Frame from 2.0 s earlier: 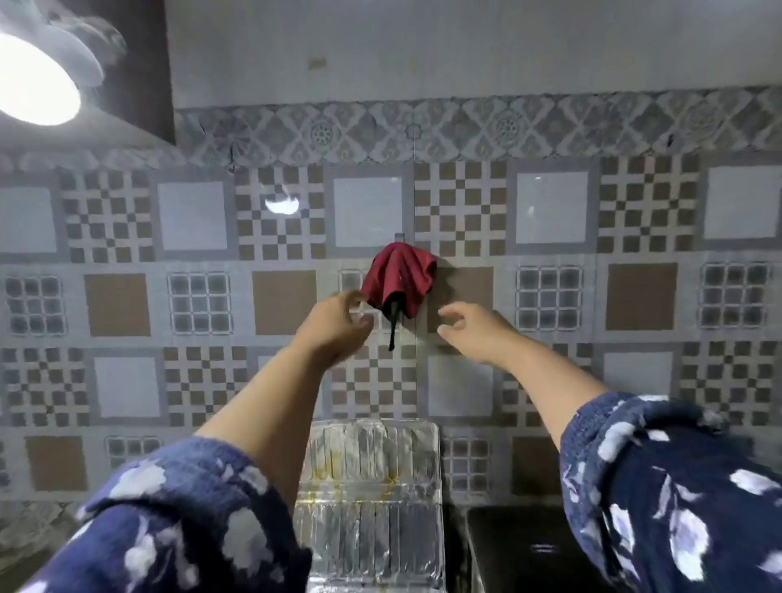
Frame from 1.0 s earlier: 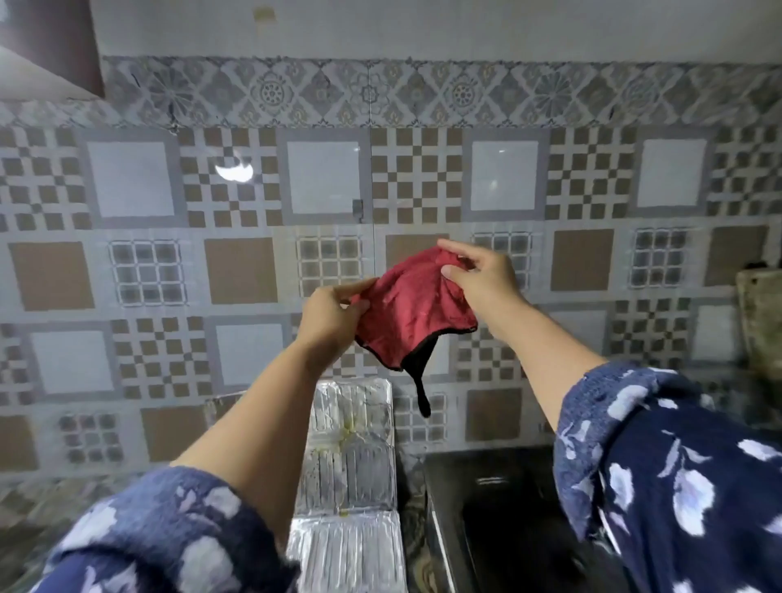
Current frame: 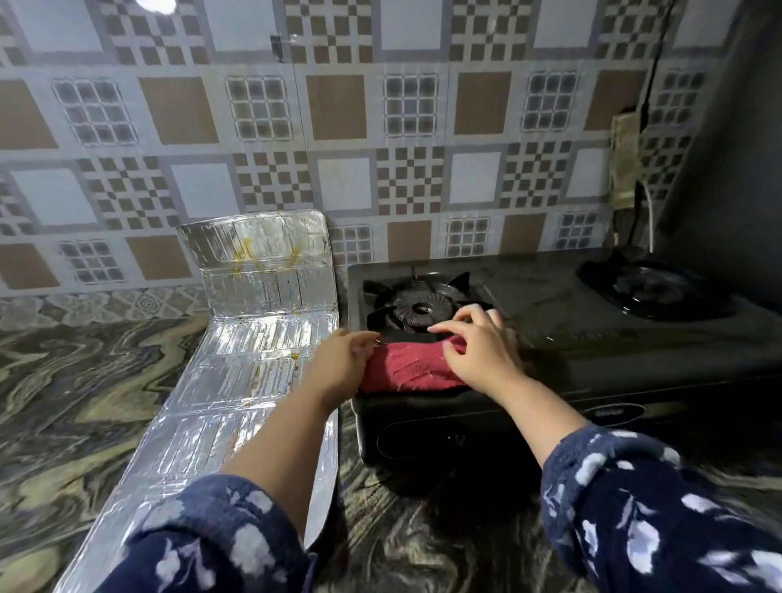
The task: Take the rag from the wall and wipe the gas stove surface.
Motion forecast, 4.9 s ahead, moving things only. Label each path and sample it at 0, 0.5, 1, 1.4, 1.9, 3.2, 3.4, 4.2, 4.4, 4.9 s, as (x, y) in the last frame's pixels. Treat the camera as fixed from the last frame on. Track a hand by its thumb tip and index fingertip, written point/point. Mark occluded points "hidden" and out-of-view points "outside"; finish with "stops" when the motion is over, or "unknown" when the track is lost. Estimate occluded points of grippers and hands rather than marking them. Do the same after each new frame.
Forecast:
red rag with black trim: (413, 366) (397, 373) (473, 373) (438, 372) (475, 378) (601, 374) (615, 362) (699, 358) (715, 360) (739, 357)
left hand: (367, 346)/(379, 336) (366, 352)/(369, 335) (374, 365)/(369, 342) (368, 356)/(369, 341) (373, 353)/(373, 343) (510, 352)/(511, 343) (522, 344)/(522, 335) (626, 339)/(613, 313) (631, 341)/(615, 313) (634, 339)/(616, 311)
right hand: (444, 343)/(428, 333) (395, 366)/(384, 342) (440, 369)/(433, 344) (387, 372)/(373, 347) (423, 374)/(409, 350) (552, 354)/(533, 332) (570, 335)/(557, 315) (662, 332)/(647, 312) (687, 333)/(677, 314) (724, 330)/(716, 314)

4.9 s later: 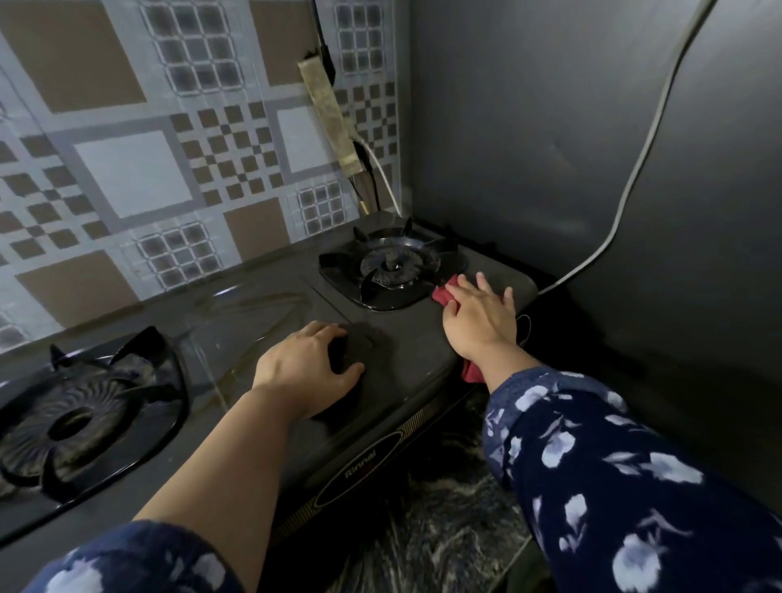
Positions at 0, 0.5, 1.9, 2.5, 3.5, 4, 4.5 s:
red rag with black trim: (470, 325) (496, 294) (354, 367) (299, 294) (282, 272) (247, 352) (216, 347)
left hand: (365, 357)/(347, 321) (364, 357)/(348, 318) (258, 376)/(273, 341) (236, 305)/(237, 284) (207, 293)/(204, 279) (188, 323)/(182, 299) (151, 332)/(153, 311)
right hand: (453, 300)/(447, 280) (475, 275)/(473, 255) (307, 372)/(291, 337) (271, 290)/(265, 268) (245, 266)/(249, 254) (214, 356)/(206, 326) (190, 351)/(180, 322)

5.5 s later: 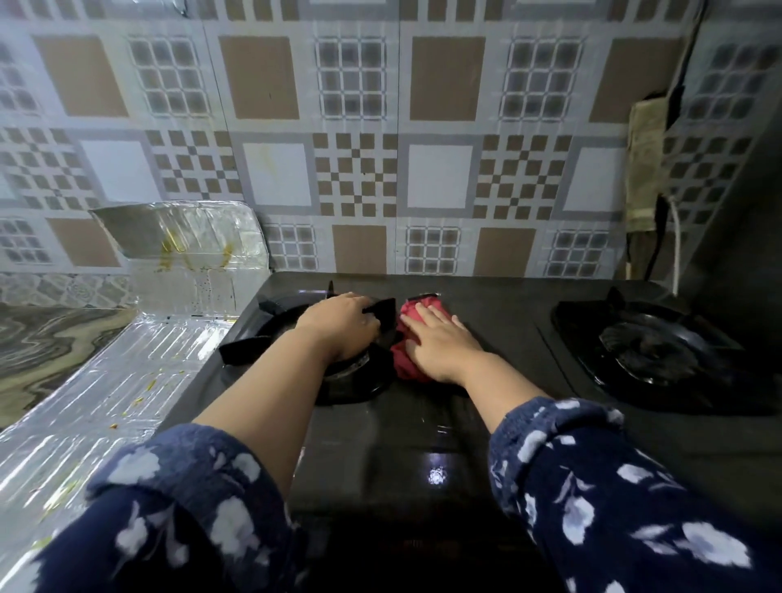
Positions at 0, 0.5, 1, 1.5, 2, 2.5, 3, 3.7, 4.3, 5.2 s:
red rag with black trim: (422, 336) (444, 397) (455, 361) (417, 293) (328, 284) (308, 281) (376, 289) (434, 361) (437, 437) outside
left hand: (376, 317)/(374, 300) (362, 358)/(366, 335) (349, 321)/(353, 305) (303, 278)/(296, 265) (295, 289)/(273, 290) (299, 290)/(269, 285) (331, 272)/(311, 261) (386, 349)/(378, 321) (437, 529)/(430, 429) outside/(112, 551)
right hand: (407, 338)/(402, 308) (434, 392)/(432, 356) (418, 365)/(428, 336) (392, 291)/(387, 277) (306, 293)/(296, 266) (290, 270)/(291, 276) (357, 278)/(353, 270) (407, 368)/(413, 341) (451, 416)/(443, 384) (210, 560)/(153, 561)

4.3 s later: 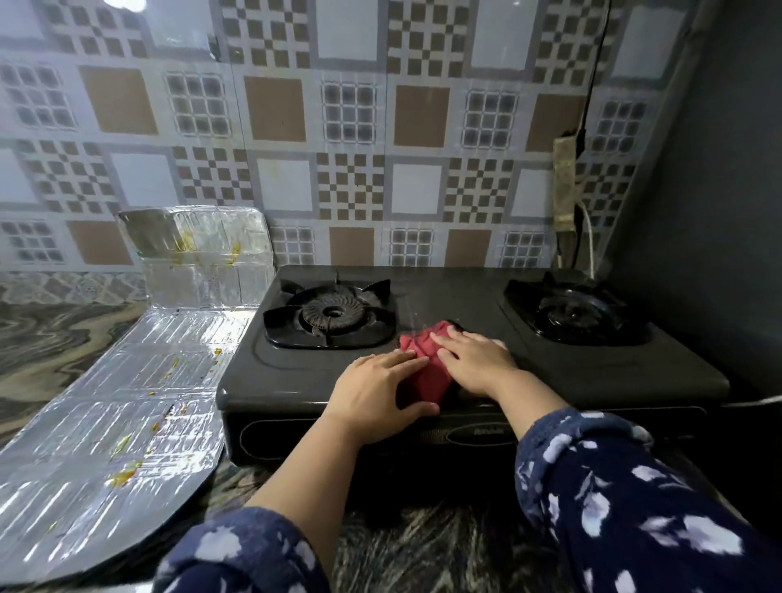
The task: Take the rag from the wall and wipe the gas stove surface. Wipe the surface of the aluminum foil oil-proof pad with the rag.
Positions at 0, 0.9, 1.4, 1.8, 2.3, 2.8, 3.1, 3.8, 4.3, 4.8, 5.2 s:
red rag with black trim: (431, 361) (285, 440) (90, 500) (60, 520) (38, 504) (97, 470) (45, 485) (79, 492) (183, 453) (116, 507) (150, 470)
aluminum foil oil-proof pad: (165, 361) (165, 361) (165, 361) (165, 361) (165, 361) (165, 361) (165, 361) (165, 361) (165, 361) (165, 361) (188, 357)
left hand: (438, 405)/(428, 353) (249, 421)/(251, 407) (41, 468)/(27, 458) (16, 501)/(29, 477) outside outside outside outside outside outside (25, 472)/(8, 442)
right hand: (440, 348)/(432, 333) (306, 416)/(286, 401) (138, 455)/(66, 450) (68, 487)/(54, 469) outside (40, 487)/(60, 445) outside (15, 506)/(43, 464) (133, 451)/(155, 422) (70, 510)/(105, 465) (108, 472)/(145, 430)

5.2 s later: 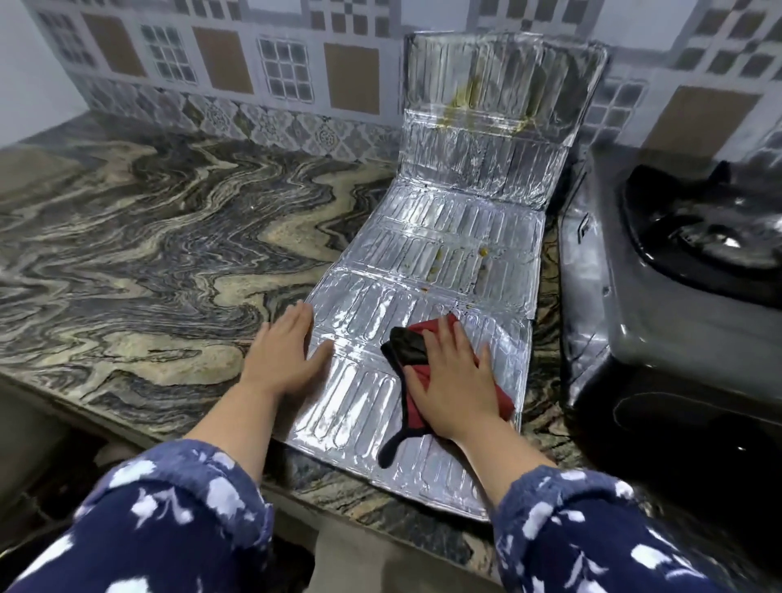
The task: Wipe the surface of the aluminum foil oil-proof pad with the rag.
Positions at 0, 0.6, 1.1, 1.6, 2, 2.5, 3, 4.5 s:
red rag with black trim: (442, 373) (447, 302) (431, 336) (413, 327) (438, 286) (462, 327) (485, 298) (413, 260)
aluminum foil oil-proof pad: (452, 245) (450, 244) (442, 265) (449, 263) (435, 254) (434, 267) (433, 266) (436, 275)
left hand: (332, 337)/(308, 299) (344, 341)/(313, 295) (323, 368)/(298, 312) (309, 301)/(320, 273) (306, 298)/(317, 270) (304, 313)/(314, 283) (336, 286)/(333, 260) (336, 288)/(333, 253)
right hand: (407, 364)/(428, 324) (419, 286)/(439, 261) (399, 324)/(413, 290) (380, 314)/(389, 281) (410, 267)/(415, 245) (429, 310)/(434, 283) (464, 276)/(484, 257) (388, 246)/(399, 225)

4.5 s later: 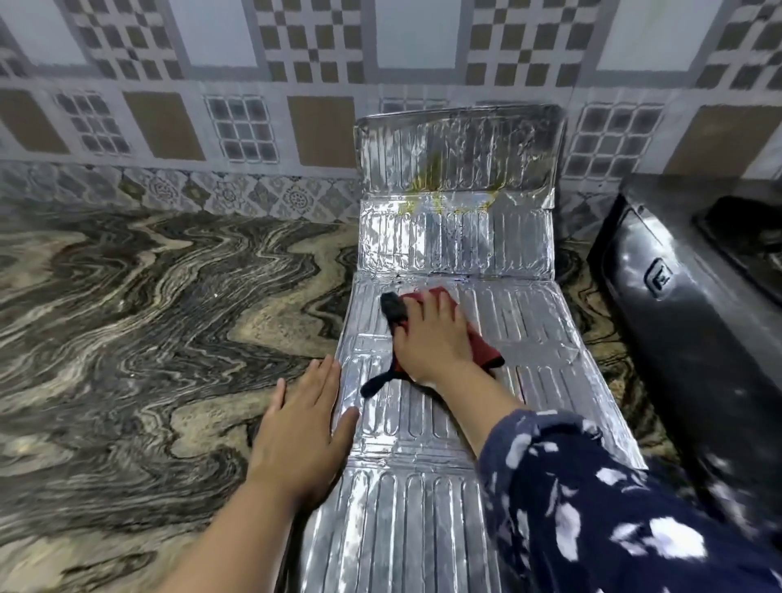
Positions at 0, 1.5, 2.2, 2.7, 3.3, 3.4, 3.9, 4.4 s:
red rag with black trim: (434, 335) (508, 332) (504, 397) (513, 334) (498, 297) (505, 289) (416, 307) (435, 362)
aluminum foil oil-proof pad: (458, 346) (452, 348) (458, 384) (455, 389) (450, 382) (450, 384) (452, 387) (455, 449)
left hand: (351, 404)/(336, 348) (390, 353)/(357, 316) (375, 392)/(348, 338) (375, 395)/(350, 339) (379, 390)/(353, 336) (379, 389)/(353, 335) (379, 392)/(354, 336) (361, 451)/(335, 374)
right hand: (400, 323)/(408, 293) (489, 313)/(501, 284) (483, 381)/(493, 336) (487, 328)/(495, 298) (473, 294)/(483, 269) (478, 286)/(493, 263) (403, 305)/(391, 285) (418, 364)/(405, 334)

